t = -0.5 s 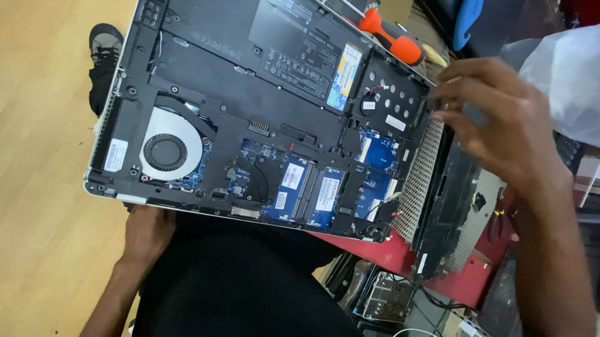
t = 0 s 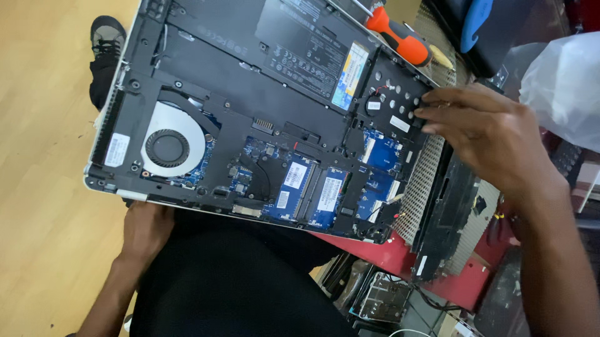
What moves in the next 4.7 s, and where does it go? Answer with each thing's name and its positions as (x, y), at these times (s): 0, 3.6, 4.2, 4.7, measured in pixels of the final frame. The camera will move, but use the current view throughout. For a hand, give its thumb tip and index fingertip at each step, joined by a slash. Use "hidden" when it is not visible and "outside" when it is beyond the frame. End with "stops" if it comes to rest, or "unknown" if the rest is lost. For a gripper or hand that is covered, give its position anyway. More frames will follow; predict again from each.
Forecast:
opened laptop with exposed internals: (264, 117) (300, 122) stops
left hand: (167, 212)/(167, 202) (447, 129)/(432, 141) (438, 133)/(441, 132) (417, 113)/(445, 117)
right hand: (429, 132)/(421, 122) (441, 128)/(436, 121) (450, 128)/(444, 119) (456, 122)/(452, 117)

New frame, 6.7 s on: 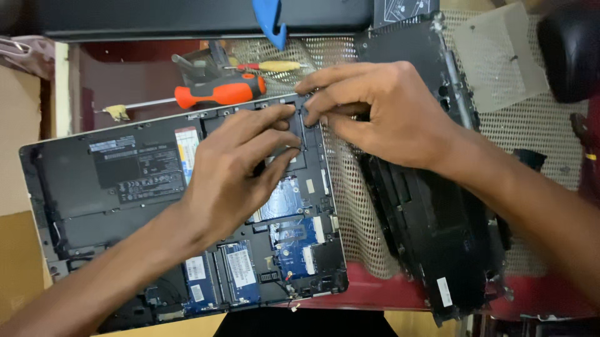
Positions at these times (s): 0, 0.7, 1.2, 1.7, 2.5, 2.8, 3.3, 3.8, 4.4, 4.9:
black hard drive caddy with white diagram: (405, 9) (405, 9) (405, 9) (405, 9) (405, 9) (405, 9) (405, 9) outside outside (244, 168)
left hand: (297, 152)/(297, 146) (299, 157)/(302, 146) (285, 164)/(303, 144) (286, 173)/(304, 151) (247, 163)/(259, 150) (237, 213)/(285, 168) (231, 315)/(217, 284) outside (229, 182)/(226, 175) (282, 235)/(194, 113)
right hand: (329, 119)/(308, 123) (329, 117)/(309, 117) (327, 120)/(310, 114) (365, 293)/(353, 251) outside outside/(595, 256) (597, 252)/(590, 241) (405, 13)/outside outside (272, 155)/(240, 80)

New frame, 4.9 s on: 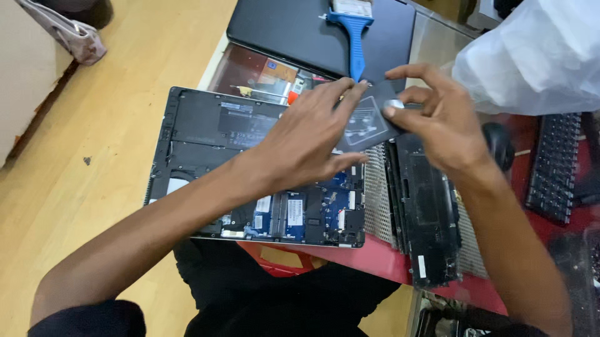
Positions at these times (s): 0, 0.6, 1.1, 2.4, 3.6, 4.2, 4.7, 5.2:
black hard drive caddy with white diagram: (367, 120) (331, 135) stops
orange and black screwdriver: (292, 97) (292, 97) (292, 97) (292, 97) (292, 97) (376, 126) (453, 126) (412, 141)
left hand: (366, 165)/(363, 87) (327, 167)/(343, 113) (323, 164)/(340, 119) (326, 158)/(332, 132) (292, 99)/(306, 87) (357, 134)/(371, 122) (282, 159)/(311, 140) (306, 158)/(325, 142)
right hand: (385, 116)/(387, 82) (418, 161)/(418, 139) (456, 191)/(456, 170) (456, 212)/(450, 191) (507, 219)/(517, 206) (492, 201)/(501, 160) (491, 135)/(478, 150) (445, 139)/(445, 145)

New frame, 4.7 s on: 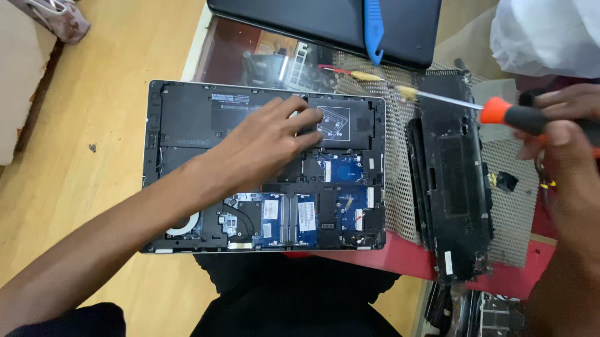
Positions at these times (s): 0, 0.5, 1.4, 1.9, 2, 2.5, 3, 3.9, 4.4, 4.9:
orange and black screwdriver: (499, 111) (449, 139) (433, 151) (431, 149) (427, 149) (424, 149) (426, 150) (392, 133) (394, 135) (398, 135)
left hand: (290, 159)/(322, 136) (316, 155)/(338, 135) (326, 155)/(340, 123) (326, 157)/(339, 122) (326, 157)/(339, 122) (324, 156)/(346, 139) stops
right hand: (553, 126)/(530, 142) (494, 139)/(493, 145) (469, 146)/(471, 152) (466, 143)/(469, 139) (461, 143)/(463, 141) (458, 147)/(457, 142) (457, 153)/(458, 145) (393, 129)/(409, 100) (395, 128)/(412, 101) (404, 134)/(415, 93)

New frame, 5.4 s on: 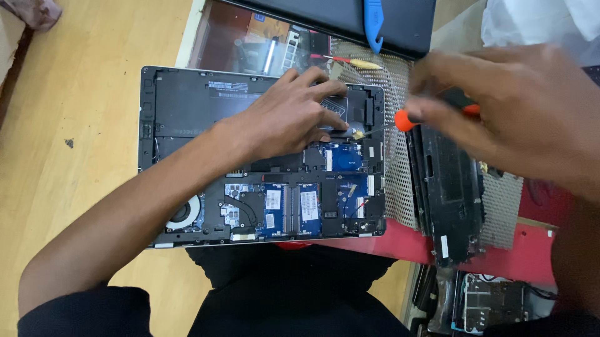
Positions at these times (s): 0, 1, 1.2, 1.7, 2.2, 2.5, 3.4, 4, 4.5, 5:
orange and black screwdriver: (406, 119) (404, 120) (418, 98) (417, 62) (417, 64) (409, 59) (416, 67) (397, 52) (400, 43) (397, 49)
left hand: (324, 143)/(348, 129) (327, 143)/(351, 130) (323, 142)/(350, 122) (326, 144)/(348, 114) (327, 144)/(349, 115) (327, 144)/(350, 115) (326, 143)/(350, 116) (374, 87)/(357, 84) (404, 68)/(387, 71) (392, 74)/(389, 77)
right hand: (416, 122)/(423, 86) (415, 136)/(416, 89) (433, 73)/(450, 60) (435, 34)/(454, 29) (432, 39)/(453, 32) (418, 46)/(440, 34) (428, 61)/(443, 35) (403, 28)/(438, 6) (470, 22)/outside (421, 24)/(437, 17)

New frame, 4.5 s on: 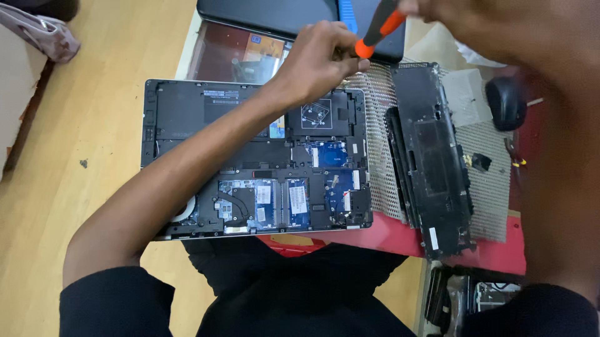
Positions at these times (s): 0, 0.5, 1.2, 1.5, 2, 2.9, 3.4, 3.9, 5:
orange and black screwdriver: (366, 47) (360, 50) (357, 23) (343, 45) (338, 53) (331, 52) (327, 47) (325, 42) (333, 49)
left hand: (370, 67)/(355, 71) (359, 73)/(358, 76) (281, 145)/(311, 111) (282, 145)/(309, 113) (283, 144)/(309, 113) (291, 131)/(310, 116) (334, 72)/(315, 80) (334, 66)/(317, 78) (319, 69)/(321, 87)
right hand: (424, 24)/(413, 6) (373, 26)/(390, 20) (363, 5)/outside (351, 21)/(358, 13) (344, 26)/(353, 22) (355, 57)/(337, 42) (386, 20)/outside outside (316, 28)/(354, 32)

